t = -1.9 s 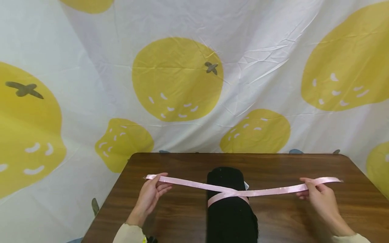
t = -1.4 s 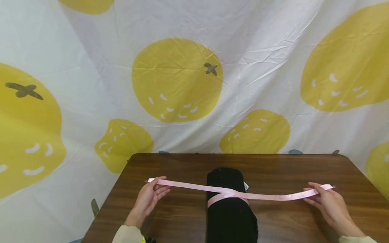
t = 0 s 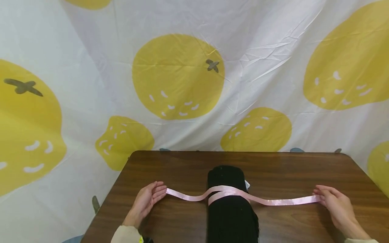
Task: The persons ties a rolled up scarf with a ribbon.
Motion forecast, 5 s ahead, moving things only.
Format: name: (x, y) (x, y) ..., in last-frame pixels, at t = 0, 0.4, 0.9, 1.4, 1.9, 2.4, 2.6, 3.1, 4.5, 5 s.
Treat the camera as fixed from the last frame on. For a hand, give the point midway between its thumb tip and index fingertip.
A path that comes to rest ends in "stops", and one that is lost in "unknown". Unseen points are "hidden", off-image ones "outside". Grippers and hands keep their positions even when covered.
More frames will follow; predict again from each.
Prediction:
left hand: (164, 179) (164, 178) (175, 173) (204, 174) (220, 180) (222, 184) (222, 185) (219, 187) (208, 190) (206, 193)
right hand: (311, 182) (313, 182) (293, 178) (262, 182) (247, 186) (242, 190) (241, 189) (243, 192) (249, 194) (252, 197)

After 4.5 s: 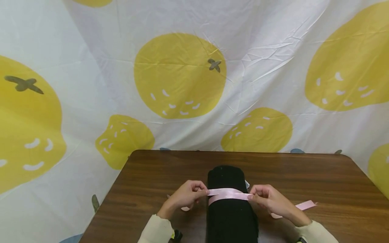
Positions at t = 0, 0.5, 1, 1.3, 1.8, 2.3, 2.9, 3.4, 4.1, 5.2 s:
left hand: (209, 189) (207, 192) (206, 194) (207, 195) (207, 196) (208, 197) (209, 195) (207, 193) (208, 191) (207, 178)
right hand: (250, 194) (253, 198) (256, 200) (257, 201) (256, 200) (256, 201) (253, 199) (254, 196) (253, 193) (253, 182)

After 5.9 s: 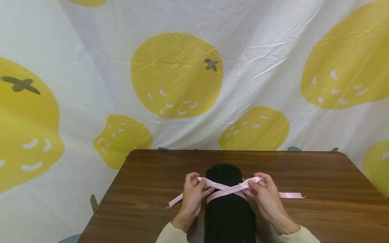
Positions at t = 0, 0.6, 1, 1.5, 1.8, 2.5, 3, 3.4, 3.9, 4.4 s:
left hand: (204, 173) (209, 175) (212, 173) (218, 172) (221, 173) (224, 175) (226, 178) stops
right hand: (251, 174) (243, 173) (235, 173) (228, 173) (227, 173) (224, 178) (223, 180) (225, 179) (227, 178) (228, 179)

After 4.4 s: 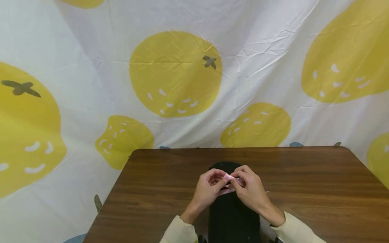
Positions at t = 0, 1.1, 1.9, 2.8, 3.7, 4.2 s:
right hand: (230, 176) (227, 179) (228, 177) (229, 171) (234, 167) (234, 167)

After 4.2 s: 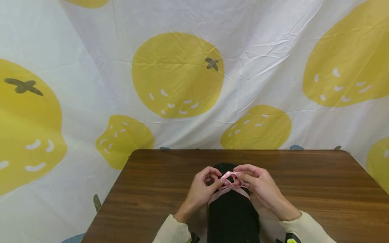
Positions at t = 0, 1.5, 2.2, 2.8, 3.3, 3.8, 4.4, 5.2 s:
left hand: (223, 175) (220, 183) (215, 180) (211, 181) (210, 182) (207, 184) (202, 184) (199, 190)
right hand: (235, 169) (242, 177) (244, 180) (246, 181) (248, 182) (250, 183) (253, 184) (257, 189)

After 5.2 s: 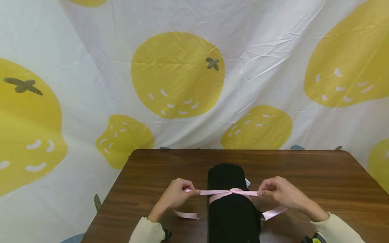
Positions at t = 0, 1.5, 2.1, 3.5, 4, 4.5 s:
left hand: (199, 190) (197, 193) (184, 188) (167, 192) (164, 192) (162, 191)
right hand: (257, 190) (261, 195) (273, 191) (291, 194) (293, 195) (295, 195)

